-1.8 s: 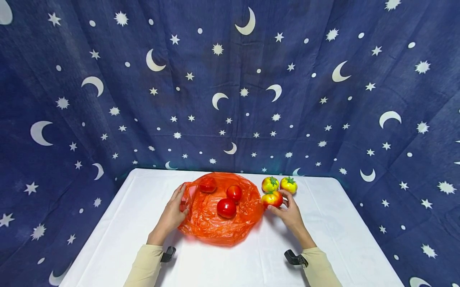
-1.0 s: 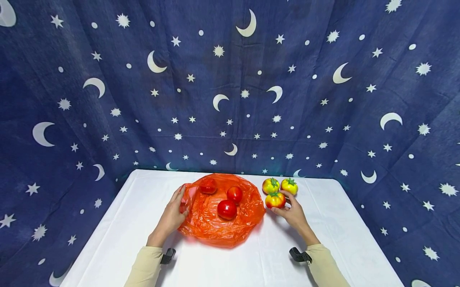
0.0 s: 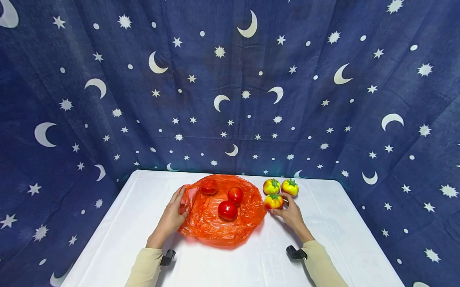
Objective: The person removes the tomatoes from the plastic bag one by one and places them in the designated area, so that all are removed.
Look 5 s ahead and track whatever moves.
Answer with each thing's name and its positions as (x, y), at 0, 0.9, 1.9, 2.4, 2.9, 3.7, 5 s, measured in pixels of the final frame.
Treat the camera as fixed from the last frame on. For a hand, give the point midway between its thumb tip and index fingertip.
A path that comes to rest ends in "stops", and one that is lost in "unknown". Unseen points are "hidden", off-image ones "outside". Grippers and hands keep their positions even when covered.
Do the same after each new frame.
right hand: (278, 203) (280, 203) (273, 193) (263, 196) (252, 199) (236, 206) (230, 211)

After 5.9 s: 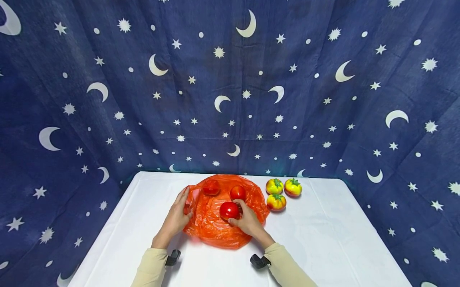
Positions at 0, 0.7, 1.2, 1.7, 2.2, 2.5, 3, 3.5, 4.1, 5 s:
red and yellow tomato: (229, 210) (232, 206) (232, 208) (236, 205) (242, 204) (247, 203) (256, 199) (265, 196) (272, 198) (281, 198)
right hand: (232, 212) (235, 207) (234, 209) (237, 205) (242, 204) (248, 202) (256, 199) (268, 196) (275, 196) (282, 196)

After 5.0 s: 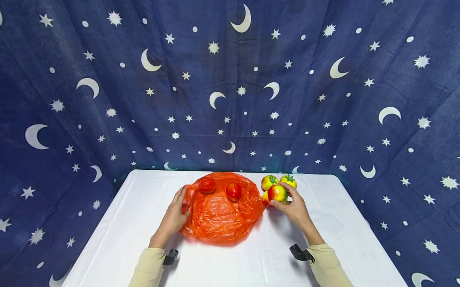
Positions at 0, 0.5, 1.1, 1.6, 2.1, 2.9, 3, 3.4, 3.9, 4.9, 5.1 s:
red and yellow tomato: (277, 195) (284, 196) (292, 198) stops
right hand: (278, 193) (284, 195) (292, 195) (295, 196) (295, 198) (293, 198) (294, 198) (297, 197) (294, 194) (256, 196) (247, 197)

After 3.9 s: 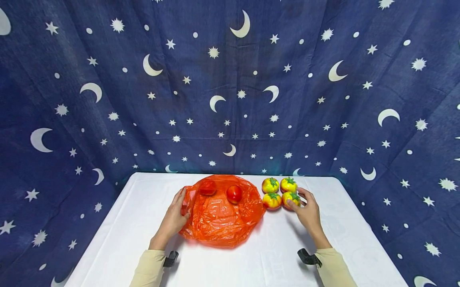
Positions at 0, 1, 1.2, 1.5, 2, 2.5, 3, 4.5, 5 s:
right hand: (294, 196) (256, 198) (247, 199) (236, 201) (225, 202) (227, 196) (232, 193) stops

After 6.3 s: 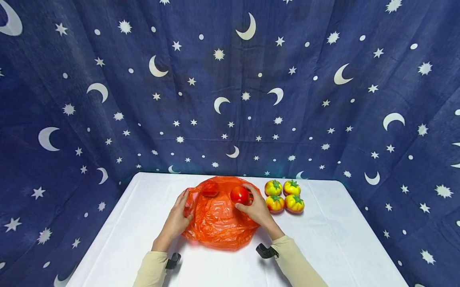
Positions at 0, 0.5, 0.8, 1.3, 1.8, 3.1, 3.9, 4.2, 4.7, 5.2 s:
red and yellow tomato: (240, 195) (245, 197) (250, 197) (257, 198) (265, 202) (278, 212) (281, 216) (282, 218) stops
right hand: (241, 196) (248, 198) (251, 198) (261, 199) (265, 202) (280, 211) (281, 215) (282, 216) (281, 219) (281, 219)

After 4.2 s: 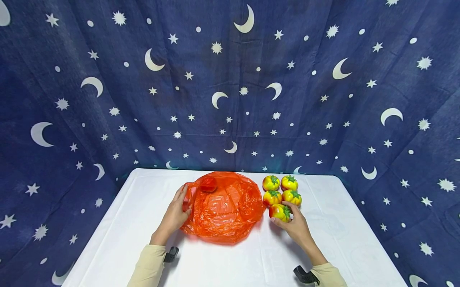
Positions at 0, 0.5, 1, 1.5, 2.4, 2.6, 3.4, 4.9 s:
right hand: (280, 211) (278, 214) (278, 214) (278, 214) (280, 211) (279, 208) (252, 194) (202, 191)

